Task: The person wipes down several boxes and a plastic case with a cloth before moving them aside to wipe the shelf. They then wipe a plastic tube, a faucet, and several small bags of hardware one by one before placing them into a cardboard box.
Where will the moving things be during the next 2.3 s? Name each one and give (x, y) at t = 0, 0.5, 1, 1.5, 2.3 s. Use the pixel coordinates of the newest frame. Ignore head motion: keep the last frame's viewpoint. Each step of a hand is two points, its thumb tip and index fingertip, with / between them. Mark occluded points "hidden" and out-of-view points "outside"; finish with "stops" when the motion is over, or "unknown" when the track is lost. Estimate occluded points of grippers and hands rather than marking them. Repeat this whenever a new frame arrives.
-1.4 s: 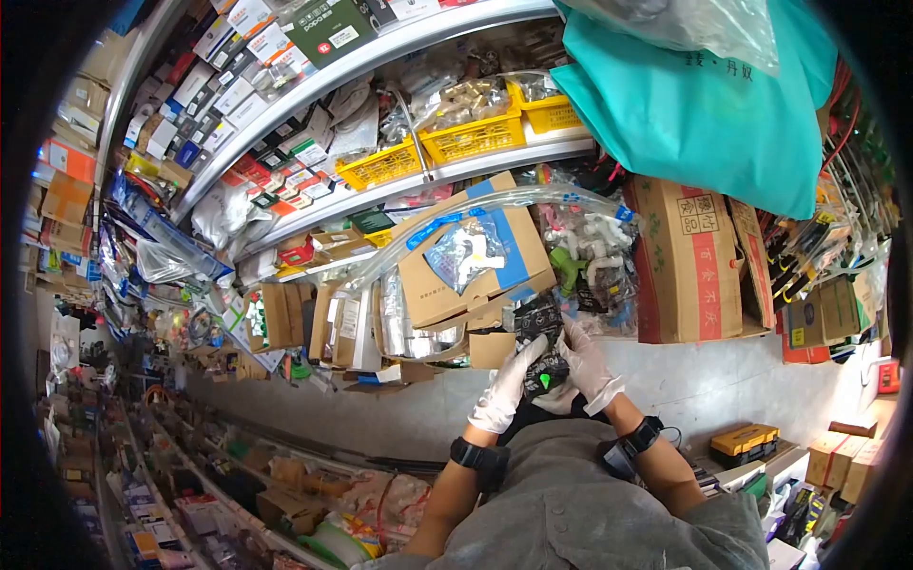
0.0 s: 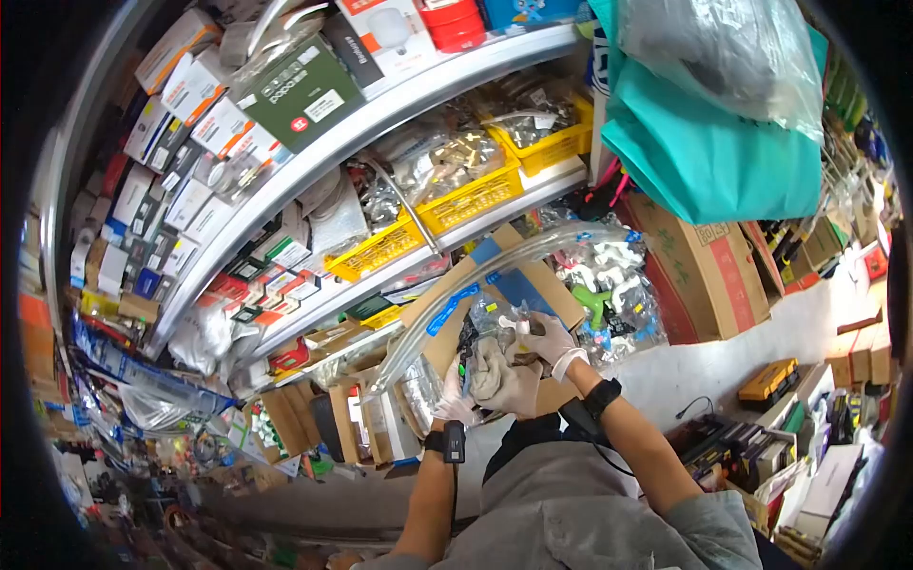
white plastic faucet in clear bag: (519, 322) (621, 349) (627, 280) (640, 275) (640, 275)
bluish hardware bag with yellow label: (491, 313) (562, 324) (555, 344) (610, 341) (638, 283)
beige cloth: (499, 376) (553, 385) (554, 406) (603, 402) (601, 411)
black hardware packet with green mark: (466, 346) (522, 354) (520, 379) (578, 372) (580, 377)
left hand: (460, 350)/(479, 344) (522, 363)/(536, 351) (514, 385)/(535, 380) (581, 384)/(581, 368) (574, 370)/(581, 364)
right hand: (517, 334)/(524, 320) (625, 340)/(620, 333) (626, 270)/(635, 263) (625, 353)/(621, 350) (629, 334)/(613, 332)

